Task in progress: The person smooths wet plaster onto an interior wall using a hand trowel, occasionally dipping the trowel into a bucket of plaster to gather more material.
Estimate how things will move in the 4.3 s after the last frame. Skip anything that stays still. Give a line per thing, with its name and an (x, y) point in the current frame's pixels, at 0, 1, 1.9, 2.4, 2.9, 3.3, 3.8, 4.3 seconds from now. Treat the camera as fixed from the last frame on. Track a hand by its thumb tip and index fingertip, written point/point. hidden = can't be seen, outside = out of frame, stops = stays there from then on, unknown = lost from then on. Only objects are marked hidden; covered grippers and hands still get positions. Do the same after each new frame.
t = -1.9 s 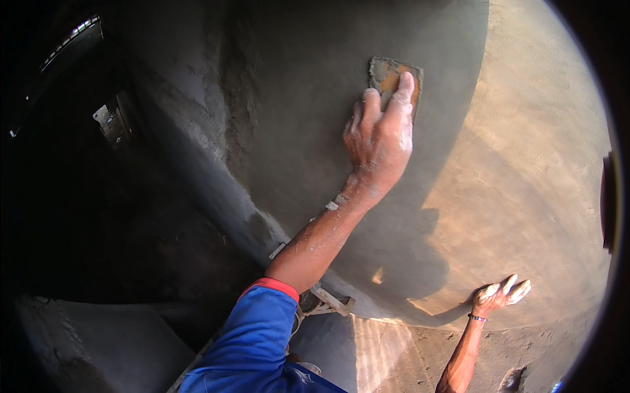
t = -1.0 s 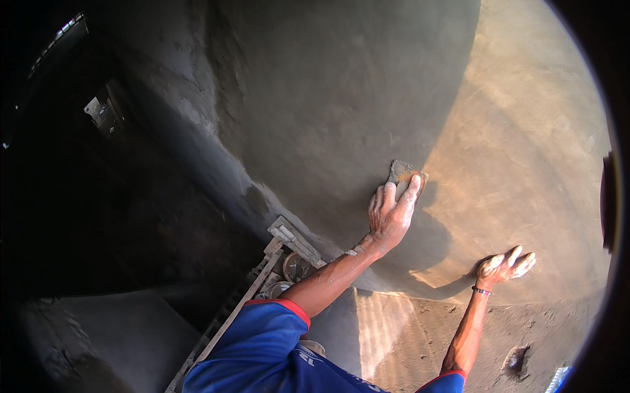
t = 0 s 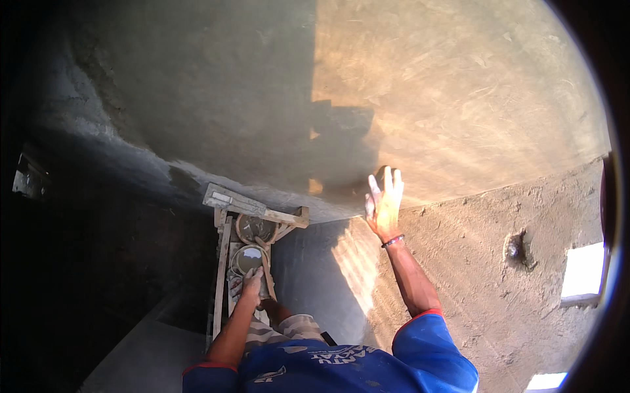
orange rectangular plastering float: (267, 280) (258, 303) (266, 292) (267, 288) (241, 271) (235, 244) (249, 238) (243, 243)
left hand: (261, 268)/(263, 266) (245, 296)/(251, 297) (257, 289)/(262, 288) (258, 285)/(262, 284) (233, 266)/(237, 265) (224, 239)/(234, 240) (239, 235)/(247, 233) (233, 242)/(240, 239)
right hand: (371, 197)/(373, 177) (283, 280)/(281, 276) (264, 244)/(269, 239) (264, 243)/(268, 239) (267, 244)/(265, 241) (276, 250)/(271, 245) (272, 265)/(270, 252) (280, 268)/(279, 257)

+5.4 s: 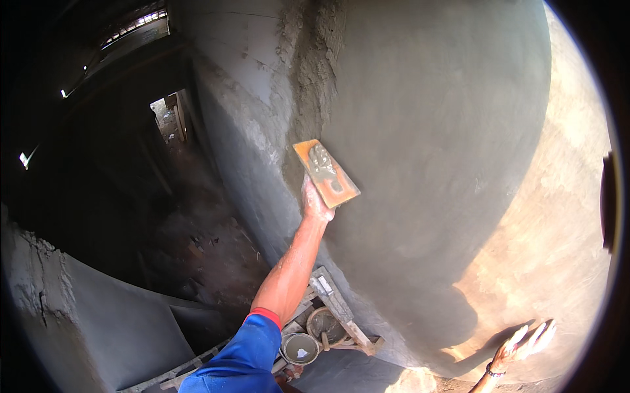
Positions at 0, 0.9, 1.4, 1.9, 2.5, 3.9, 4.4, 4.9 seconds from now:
orange rectangular plastering float: (326, 174) (335, 140) (358, 74) (441, 19) (329, 162) (511, 53) (373, 34) (505, 41)
left hand: (307, 167)/(322, 160) (317, 118)/(310, 131) (335, 51)/(328, 68) outside (316, 144)/(313, 153) (522, 76)/(499, 56) (365, 16)/(349, 18) (506, 65)/(487, 34)
right hand: (528, 327)/(546, 320) (523, 325)/(537, 313) (520, 326)/(533, 315) stops

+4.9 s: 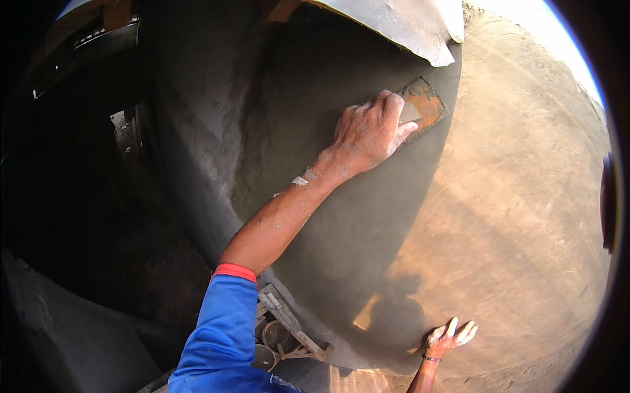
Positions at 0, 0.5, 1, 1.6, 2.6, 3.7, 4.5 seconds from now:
orange rectangular plastering float: (413, 112) (291, 119) (418, 192) (291, 240) (415, 277) (424, 273) (424, 238)
left hand: (410, 133)/(396, 108) (287, 106)/(277, 100) (409, 210)/(401, 185) (278, 228)/(291, 224) (412, 282)/(403, 260) (420, 281)/(414, 258) (417, 255)/(413, 236)

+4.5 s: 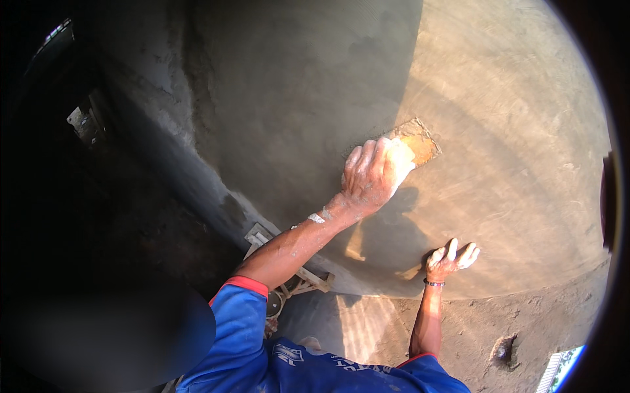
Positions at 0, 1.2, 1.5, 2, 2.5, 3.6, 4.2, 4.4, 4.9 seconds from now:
orange rectangular plastering float: (408, 150) (394, 199) (347, 103) (347, 190) (218, 140) (248, 98) (264, 141) (250, 110) (256, 120)
left hand: (404, 170)/(396, 149) (398, 213)/(385, 190) (354, 110)/(329, 96) (341, 171)/(345, 168) (205, 129)/(208, 125) (232, 88)/(230, 94) (249, 132)/(244, 132) (231, 101)/(228, 105) (241, 113)/(235, 111)

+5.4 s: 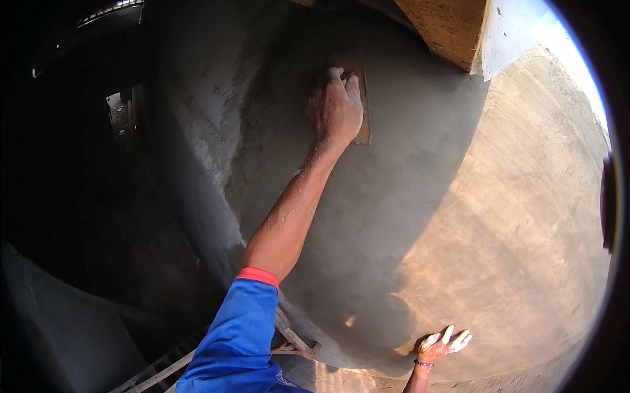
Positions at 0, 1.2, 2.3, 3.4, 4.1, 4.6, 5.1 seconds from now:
orange rectangular plastering float: (356, 98) (412, 295) (327, 268) (330, 83) (389, 98) (435, 148) (425, 186)
left hand: (352, 81)/(339, 75) (406, 305)/(414, 286) (310, 259)/(327, 252) (328, 67)/(314, 44) (394, 85)/(389, 58) (433, 168)/(444, 139) (415, 206)/(433, 180)

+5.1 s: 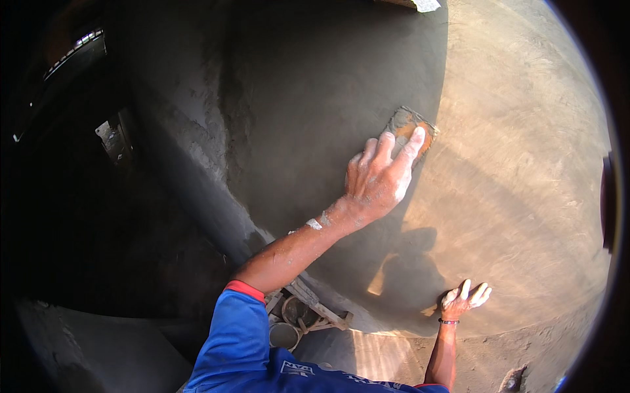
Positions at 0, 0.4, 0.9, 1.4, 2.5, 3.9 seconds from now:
orange rectangular plastering float: (408, 139) (357, 173) (313, 143) (329, 97) (366, 101) (313, 174)
left hand: (403, 162)/(415, 132) (356, 187)/(364, 162) (313, 135)/(305, 110) (321, 94)/(311, 66) (371, 101)/(368, 67) (303, 167)/(292, 151)

